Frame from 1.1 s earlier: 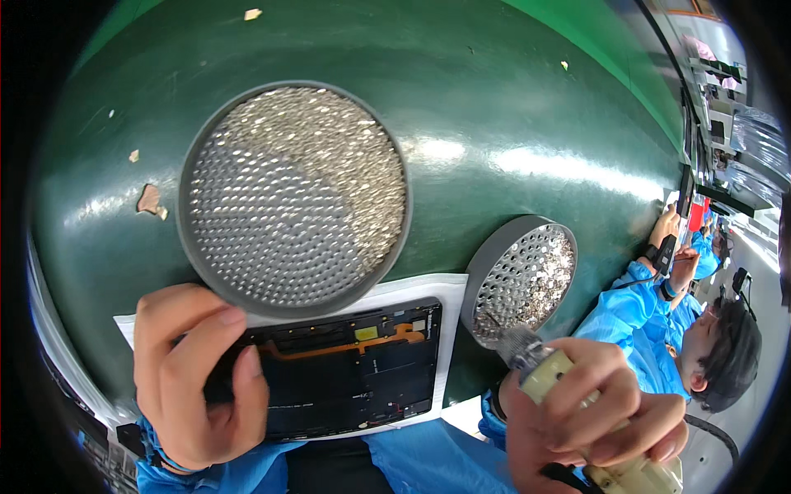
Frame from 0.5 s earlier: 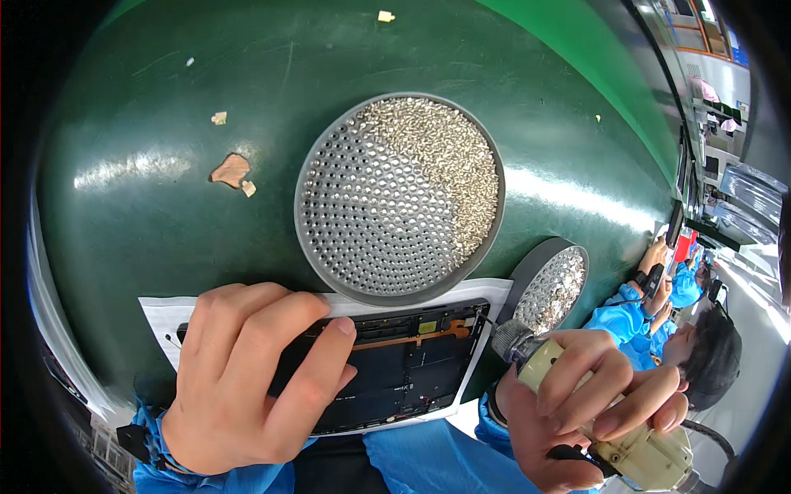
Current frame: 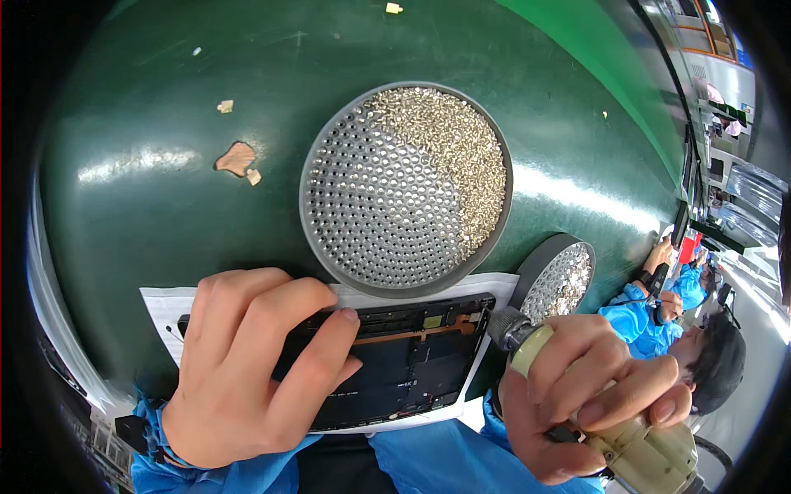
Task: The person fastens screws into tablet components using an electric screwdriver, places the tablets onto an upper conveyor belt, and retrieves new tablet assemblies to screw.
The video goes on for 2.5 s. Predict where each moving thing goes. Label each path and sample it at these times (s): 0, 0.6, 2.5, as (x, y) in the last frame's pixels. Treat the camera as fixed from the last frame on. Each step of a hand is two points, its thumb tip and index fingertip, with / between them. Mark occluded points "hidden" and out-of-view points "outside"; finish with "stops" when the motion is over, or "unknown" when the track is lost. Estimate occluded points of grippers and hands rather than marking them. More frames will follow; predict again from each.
cream electric screwdriver: (587, 395) (650, 469) hidden
left hand: (330, 373)/(343, 320) (329, 365)/(324, 328) (295, 428)/(284, 385)
right hand: (553, 477)/(663, 404) (604, 488)/(644, 445) (638, 371)/(693, 353)

